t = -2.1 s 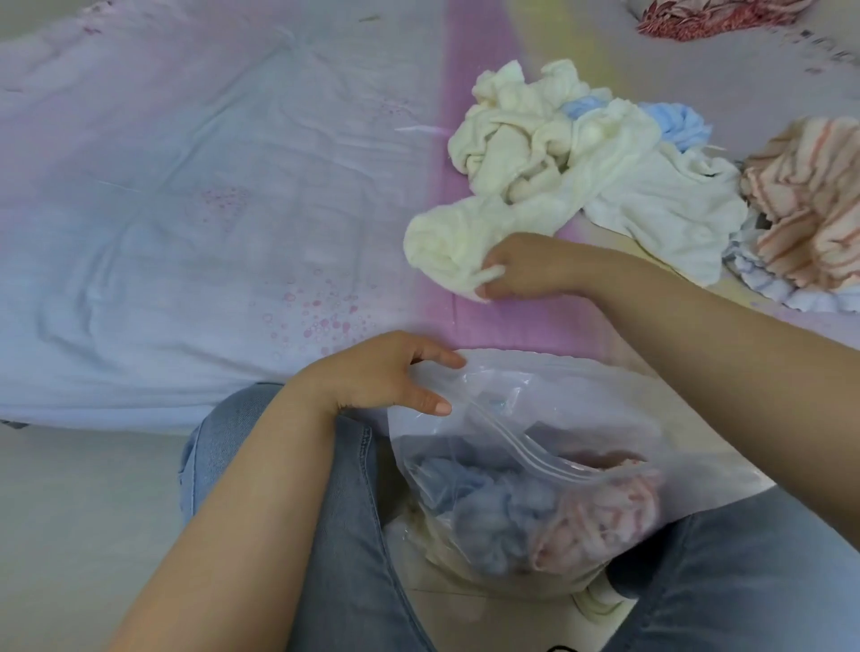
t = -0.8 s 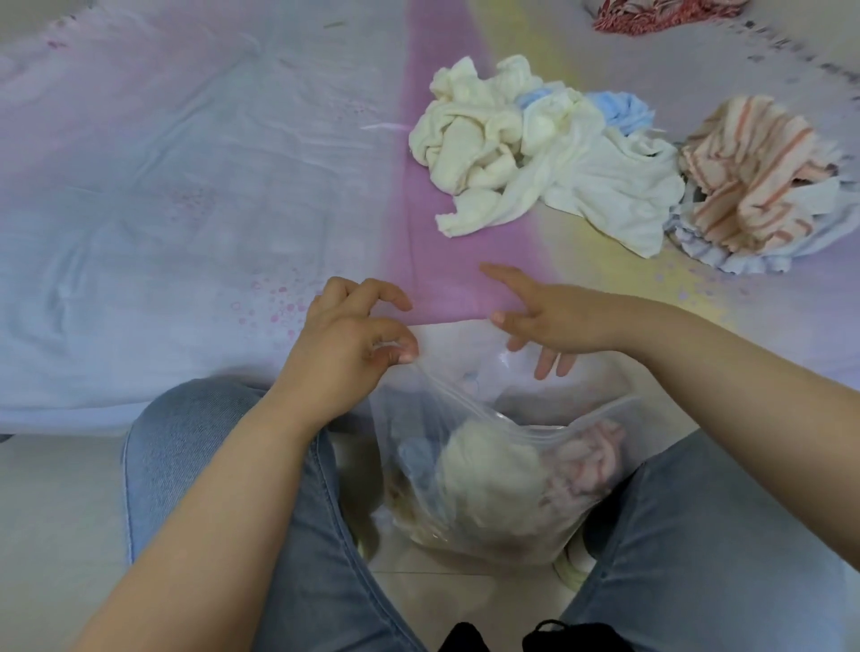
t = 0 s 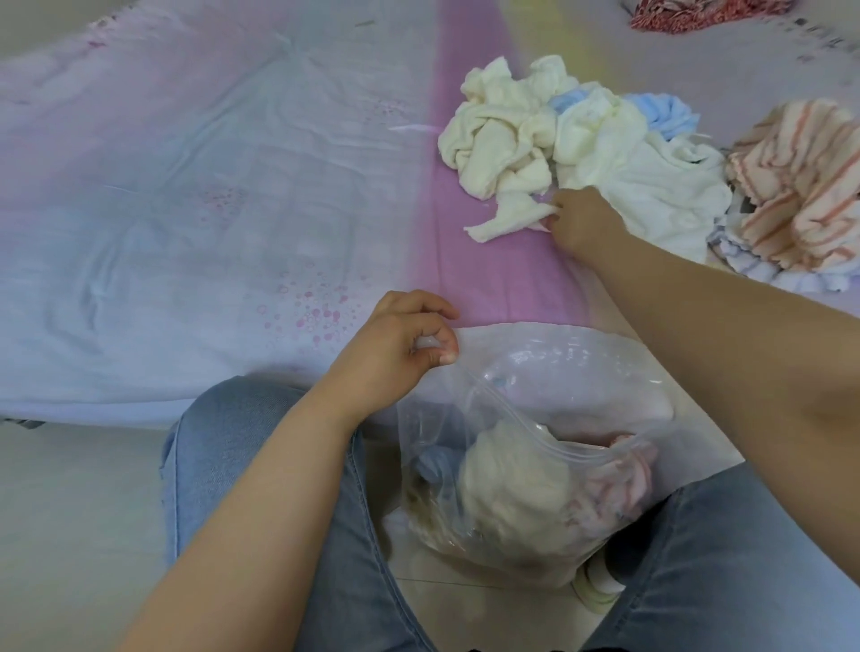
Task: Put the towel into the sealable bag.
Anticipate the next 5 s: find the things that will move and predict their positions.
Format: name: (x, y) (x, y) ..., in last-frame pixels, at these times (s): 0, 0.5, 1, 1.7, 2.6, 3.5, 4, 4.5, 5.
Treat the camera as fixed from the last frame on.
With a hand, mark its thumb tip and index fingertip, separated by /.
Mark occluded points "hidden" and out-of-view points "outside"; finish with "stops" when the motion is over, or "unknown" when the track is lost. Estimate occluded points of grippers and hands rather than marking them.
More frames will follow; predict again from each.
translucent sealable bag: (537, 450) (547, 451) (552, 452) (543, 467) (553, 457) (549, 461) (541, 473) (540, 470) (543, 466)
small cream towel: (578, 161) (547, 252) (593, 225) (530, 471) (502, 468) stops
white towel with blue stripes: (669, 195) (669, 195) (669, 195) (669, 195) (605, 236) (571, 278) (609, 340) (582, 359) (615, 456)
left hand: (450, 353)/(455, 355) (469, 349)/(475, 353) (459, 343)/(467, 355) (476, 371)/(483, 374) (490, 345)/(497, 348) (486, 351)/(495, 352) (480, 351)/(491, 356) (481, 348)/(486, 353) (485, 355)/(495, 354)
right hand: (550, 222)/(552, 217) (545, 228)/(568, 211) (563, 207)/(553, 213) (528, 412)/(511, 426) (556, 289)/(533, 293) (570, 255)/(571, 243) (572, 445)/(615, 461) (551, 311)/(553, 268) (619, 434)/(571, 424)

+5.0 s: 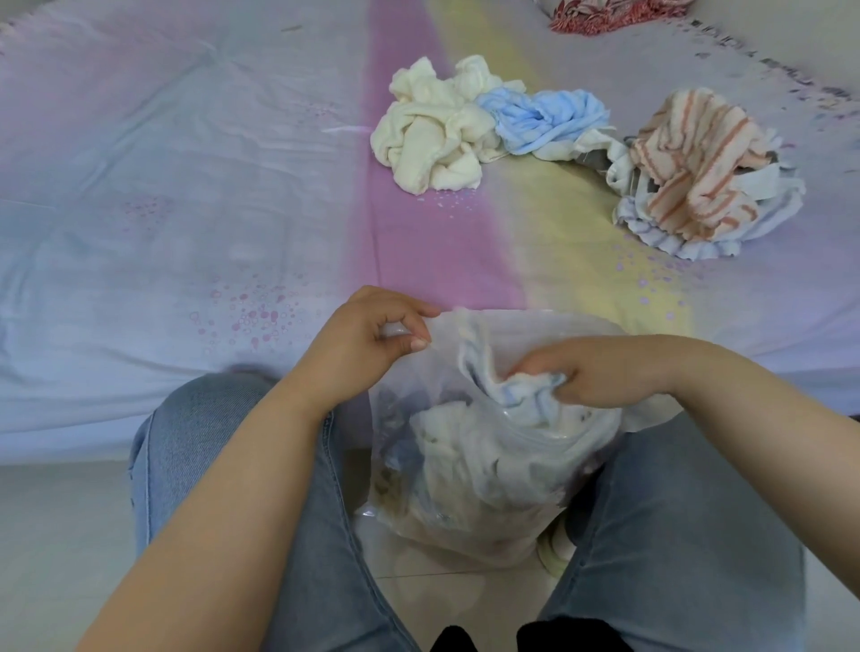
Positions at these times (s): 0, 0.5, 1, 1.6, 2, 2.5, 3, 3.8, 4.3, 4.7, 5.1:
translucent sealable bag: (484, 437) (491, 437) (511, 437) (510, 434) (499, 436) (494, 442) (484, 482) (479, 491) (494, 483) (506, 480) (505, 475)
white towel with blue stripes: (531, 410) (546, 479) (561, 472) stops
orange-striped towel: (696, 164) (696, 164) (696, 164) (631, 182) (555, 227) (521, 264) (496, 373) (492, 371) (481, 445) (482, 466) (456, 495)
left hand: (422, 339)/(431, 336) (421, 344)/(428, 345) (425, 335)/(447, 335) (412, 325)/(437, 338) (423, 325)/(432, 337) (423, 354)/(420, 379) (441, 346)/(427, 388) (402, 386)/(403, 401) (407, 356)/(381, 319) (430, 403)/(407, 310) (426, 431)/(447, 334)
right hand: (551, 399)/(509, 397) (511, 478)/(507, 483) (587, 254)/(566, 245) (563, 241)/(585, 247) (518, 223)/(525, 220) (518, 230)/(534, 204) (499, 340)/(511, 350) (521, 309)/(513, 310) (496, 453)/(483, 447) (508, 475)/(496, 483) (474, 480)/(477, 481)

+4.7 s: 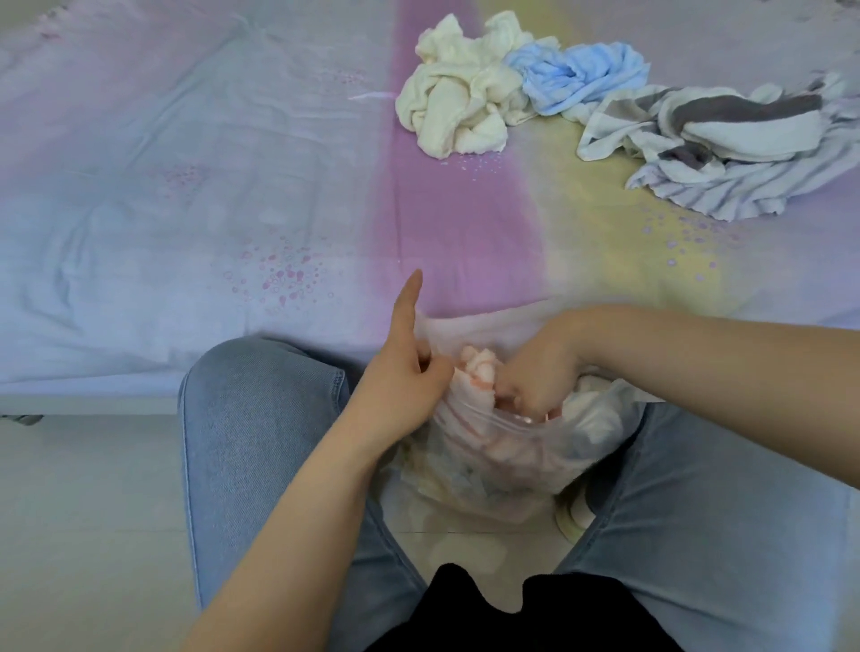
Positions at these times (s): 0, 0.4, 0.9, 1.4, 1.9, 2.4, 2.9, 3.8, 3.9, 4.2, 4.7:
translucent sealable bag: (513, 430) (511, 423) (516, 410) (521, 414) (499, 434) (502, 412) (511, 412) (501, 407) (504, 411) (503, 408) (490, 421)
orange-striped towel: (490, 417) (468, 443) (443, 445) stops
lavender-striped towel: (752, 185) (752, 185) (752, 185) (752, 185) (752, 185) (752, 185) (763, 177) (620, 230) (615, 232) (589, 226) (500, 394)
left hand: (442, 356)/(421, 266) (436, 380)/(457, 286) (471, 357)/(457, 374) (477, 396)/(469, 400) (462, 399)/(434, 405) (419, 347)/(433, 304) (453, 330)/(441, 297) (444, 325)/(438, 300) (448, 327)/(442, 299) (450, 333)/(442, 296) (427, 356)/(436, 299)
right hand: (519, 430)/(507, 437) (487, 437)/(491, 439) (568, 296)/(558, 255) (587, 269)/(585, 278) (567, 296)/(590, 318) (580, 320)/(598, 335) (655, 212)/(663, 211) (602, 245)/(628, 220) (624, 255)/(636, 241) (613, 213)/(625, 202) (526, 355)/(523, 334)

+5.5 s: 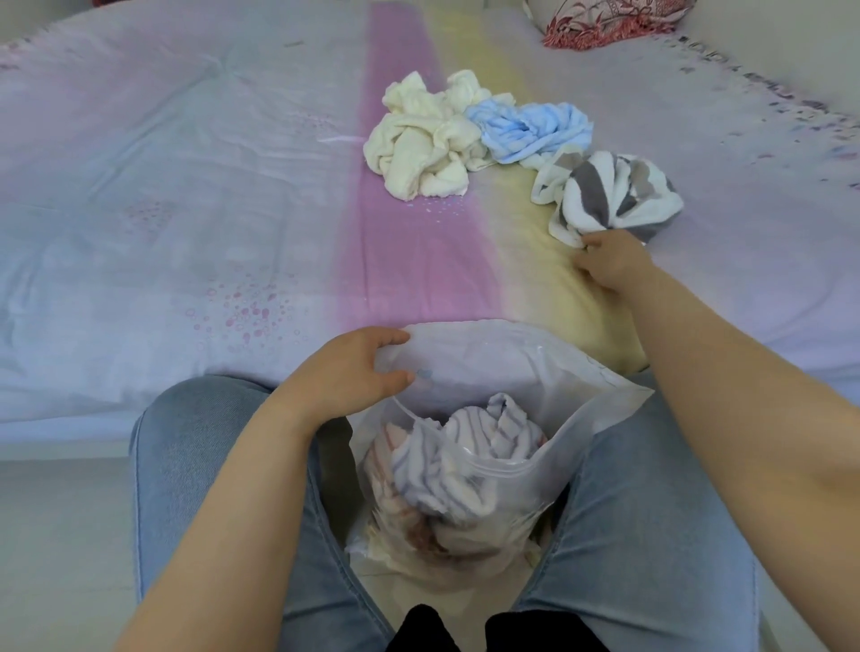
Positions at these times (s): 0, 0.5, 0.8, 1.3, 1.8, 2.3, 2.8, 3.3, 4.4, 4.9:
translucent sealable bag: (470, 446) (471, 444) (470, 447) (463, 459) (461, 470) (464, 467) (463, 467) (461, 479) (496, 359) (496, 359)
gray and white striped towel: (607, 196) (519, 238) (515, 246) (497, 275) (483, 356) (490, 367) (470, 454) (461, 482) (484, 455) (484, 455)
small white towel: hidden hidden hidden hidden hidden hidden hidden hidden (466, 69) (483, 85)
crumpled cream towel: (419, 155) (419, 155) (419, 155) (419, 155) (419, 155) (419, 155) (419, 155) (419, 155) (419, 155) (435, 171)
left hand: (411, 371)/(407, 328) (416, 373)/(407, 326) (418, 374)/(406, 325) (400, 394)/(399, 326) (389, 392)/(400, 325) (378, 386)/(386, 372) (366, 397)/(386, 360) (398, 452)/(404, 450) (436, 191)/(403, 112) (427, 173)/(422, 130)
right hand: (581, 261)/(578, 263) (519, 240)/(544, 175) (494, 252)/(556, 201) (496, 294)/(517, 247) (488, 453)/(447, 414) (489, 309)/(494, 287) (437, 456)/(407, 411) (476, 500)/(468, 504) (487, 183)/(507, 127) (464, 160)/(453, 91)

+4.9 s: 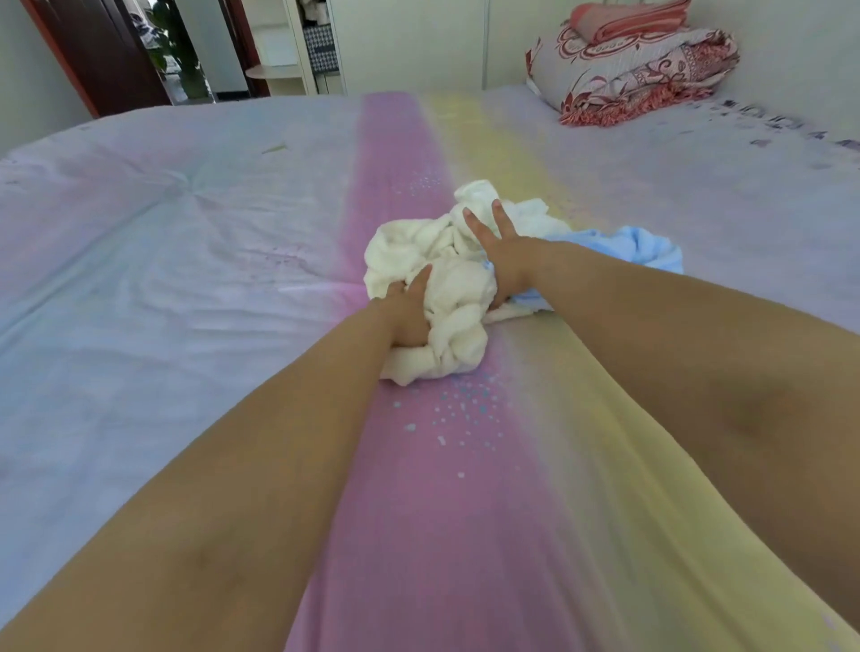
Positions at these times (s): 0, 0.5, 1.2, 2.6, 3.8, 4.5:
light blue towel: (611, 255) (601, 264) (763, 474) outside hidden hidden
small white towel: (517, 218) (508, 233) (623, 433) hidden hidden (607, 482)
large cream towel: (417, 242) (410, 248) (419, 425) hidden hidden hidden
crumpled cream towel: (447, 320) (441, 308) (470, 500) hidden hidden hidden
left hand: (437, 330)/(426, 266) (428, 305)/(411, 295) (450, 514)/(458, 469) outside unknown
right hand: (490, 306)/(466, 213) (483, 287)/(488, 287) (546, 491)/(574, 498) unknown

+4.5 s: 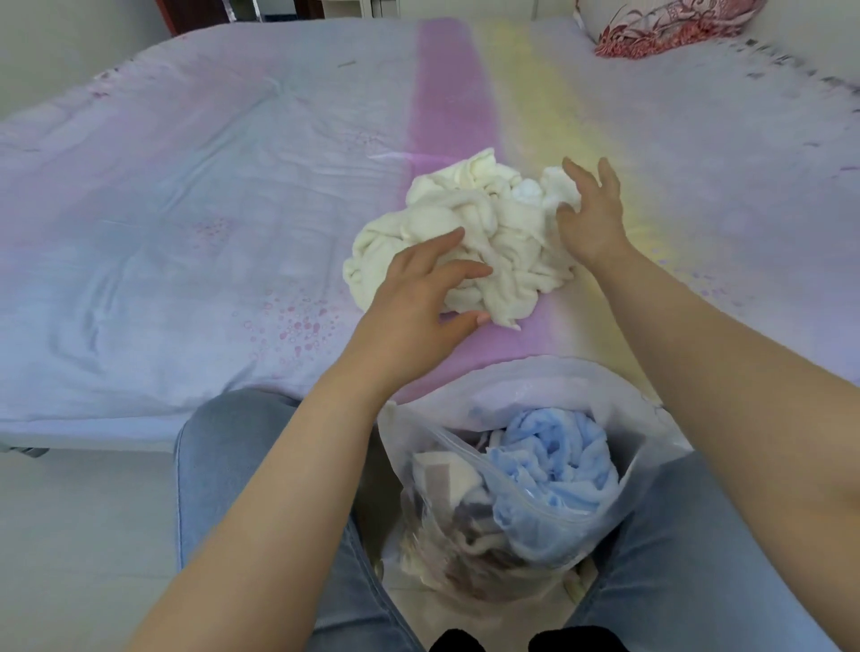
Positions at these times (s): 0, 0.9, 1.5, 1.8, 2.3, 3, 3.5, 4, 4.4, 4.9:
translucent sealable bag: (517, 477) (517, 477) (519, 488) (519, 482) (508, 482) (519, 479) (483, 568) stops
small white towel: (551, 192) (747, 254) (490, 483) (466, 498) stops
large cream towel: (490, 195) (490, 195) (490, 195) (490, 195) (520, 234) (598, 284) (561, 410) (563, 438) (558, 437) (619, 381)
crumpled cream towel: (423, 245) (434, 268) (434, 268) (434, 268) (434, 268) (434, 268) (424, 238) (431, 257) stops
left hand: (480, 314)/(487, 269) (513, 363)/(517, 345) (447, 399)/(446, 395) (427, 387)/(465, 387) (427, 385)/(456, 389) (443, 375)/(457, 358) (451, 248)/(419, 205) (472, 343)/(463, 346) (476, 471)/(476, 412) (530, 432)/(521, 428)
right hand: (568, 207)/(567, 165) (720, 233)/(737, 208) (493, 476)/(492, 457) (471, 491)/(474, 482) (534, 250)/(538, 212) (658, 234)/(667, 223) (553, 327)/(561, 321) (515, 378)/(528, 370) (513, 318)/(529, 316) (666, 263)/(665, 237)

